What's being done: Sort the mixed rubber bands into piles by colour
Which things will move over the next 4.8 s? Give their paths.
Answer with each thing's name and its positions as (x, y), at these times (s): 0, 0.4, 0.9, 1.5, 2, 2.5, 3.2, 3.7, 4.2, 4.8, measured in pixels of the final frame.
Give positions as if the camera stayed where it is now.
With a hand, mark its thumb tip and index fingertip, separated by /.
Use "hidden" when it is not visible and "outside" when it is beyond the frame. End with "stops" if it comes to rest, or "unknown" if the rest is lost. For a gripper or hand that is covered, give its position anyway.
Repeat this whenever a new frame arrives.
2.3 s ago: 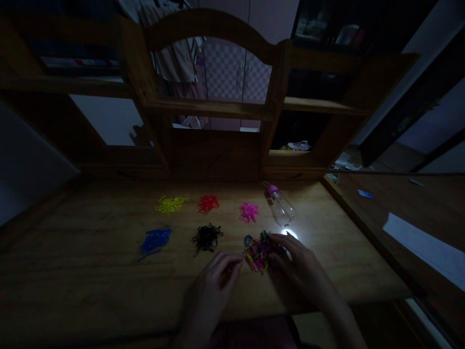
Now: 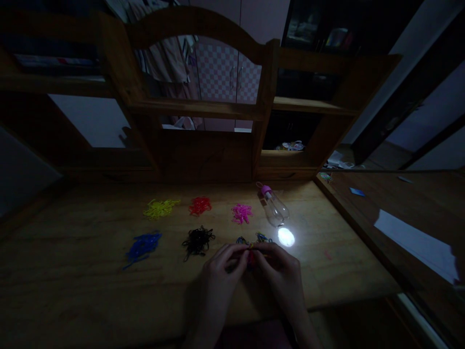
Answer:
red rubber band: hidden hidden (236, 273) (235, 269) (226, 263) (224, 262) (202, 241) (202, 230) (203, 220) (203, 220)
left hand: (246, 254)/(249, 251) (242, 255)/(243, 244) (234, 270)/(239, 271) (233, 272)/(237, 277) (222, 262)/(225, 267) (225, 261)/(222, 256) (200, 239)/(205, 240) (218, 220)/(222, 218) (248, 254)/(248, 255) (246, 254)/(245, 255)
right hand: (258, 253)/(255, 249) (264, 247)/(262, 245) (269, 245)/(267, 242) (271, 244)/(268, 244) (250, 260)/(244, 246) (254, 255)/(250, 255) (258, 254)/(253, 248) (284, 248)/(280, 243) stops

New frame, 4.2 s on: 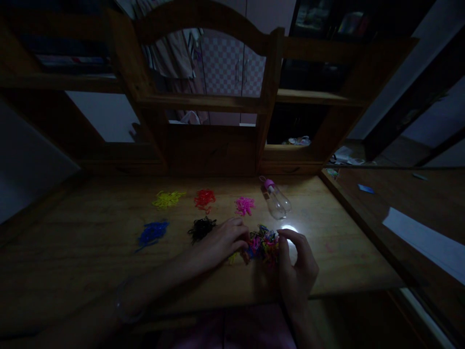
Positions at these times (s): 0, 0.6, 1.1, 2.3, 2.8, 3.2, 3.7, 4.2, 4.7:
left hand: (249, 243)/(249, 244) (247, 243)/(246, 244) (250, 244)/(249, 245) (207, 194)/(205, 197) (207, 202)/(213, 204) (203, 206)/(211, 209) (240, 236)/(244, 240) (251, 239)/(252, 237) (249, 243)/(254, 238)
right hand: (284, 240)/(280, 235) (283, 240)/(279, 237) (276, 240)/(274, 237) (276, 240)/(274, 237) (277, 240)/(274, 237) (278, 240)/(275, 237) (306, 237)/(303, 233) (300, 235)/(296, 232) (300, 236)/(296, 233)

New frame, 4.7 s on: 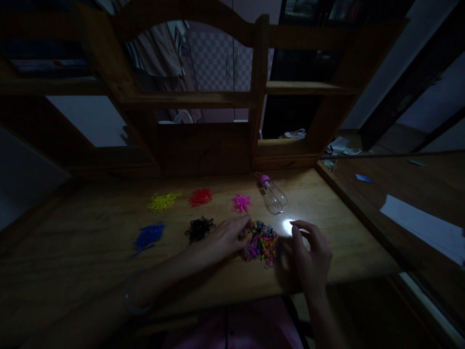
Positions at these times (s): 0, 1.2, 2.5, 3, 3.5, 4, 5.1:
bunch of yellow rubber bands: hidden (233, 252) (231, 250) (233, 255) (236, 251) (189, 210) hidden
left hand: (247, 239)/(252, 234) (231, 241)/(232, 243) (233, 235)/(232, 237) (227, 260)/(237, 249) (231, 253)/(237, 253) (191, 211)/(190, 215) (214, 255)/(212, 259)

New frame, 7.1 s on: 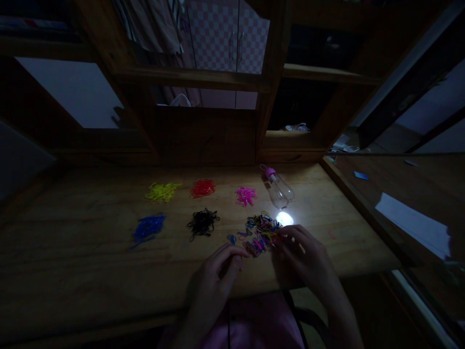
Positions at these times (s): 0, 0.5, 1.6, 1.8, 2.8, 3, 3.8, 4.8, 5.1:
yellow rubber band: hidden hidden (280, 229) (281, 232) (280, 230) (266, 218) (205, 167) hidden hidden
right hand: (282, 242)/(278, 237) (272, 239)/(266, 233) (282, 230)/(287, 229) (282, 230)/(286, 228) (285, 231)/(286, 229) (267, 217)/(270, 217) (210, 168)/(202, 171) (281, 236)/(276, 239) (280, 235)/(276, 236)

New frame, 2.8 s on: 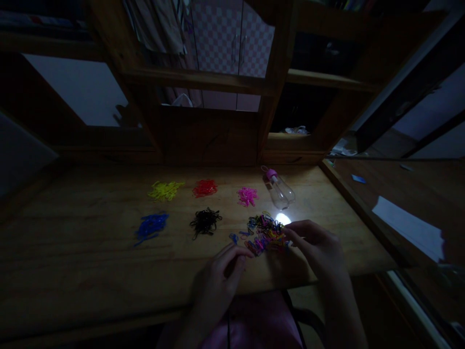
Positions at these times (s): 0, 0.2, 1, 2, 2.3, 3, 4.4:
yellow rubber band: (281, 230) (268, 218) (210, 167) hidden hidden hidden hidden
right hand: (286, 231)/(287, 230) (270, 217)/(272, 217) (215, 168)/(207, 170) (282, 236)/(277, 238) (282, 235)/(277, 236) (276, 235)/(276, 234) (281, 220)/(279, 219)

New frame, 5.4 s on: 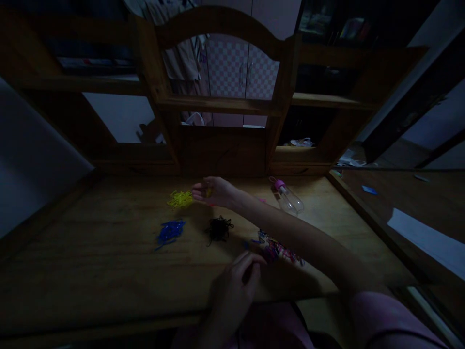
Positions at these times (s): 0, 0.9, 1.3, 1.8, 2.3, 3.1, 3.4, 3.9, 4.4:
bunch of blue rubber bands: (246, 245) (246, 245) (246, 245) (246, 245) (246, 249) (247, 245) (242, 245) (238, 245) (251, 236)
small clump of yellow rubber bands: (209, 192) (172, 211) (177, 212) (176, 203) hidden hidden hidden hidden hidden
left hand: (257, 264)/(267, 268) (258, 264)/(268, 269) (171, 217)/(182, 217) (171, 205)/(178, 206) (247, 250)/(252, 246) (251, 249)/(254, 238) (249, 248)/(247, 235) (243, 246)/(244, 241) (253, 238)/(258, 235)
right hand: (205, 182)/(201, 182) (240, 185)/(230, 179) (305, 219)/(297, 218) (316, 231)/(308, 230) (316, 221)/(311, 223) (308, 230)/(305, 235) (310, 229)/(307, 237) (309, 229)/(307, 236) (309, 229)/(306, 233)

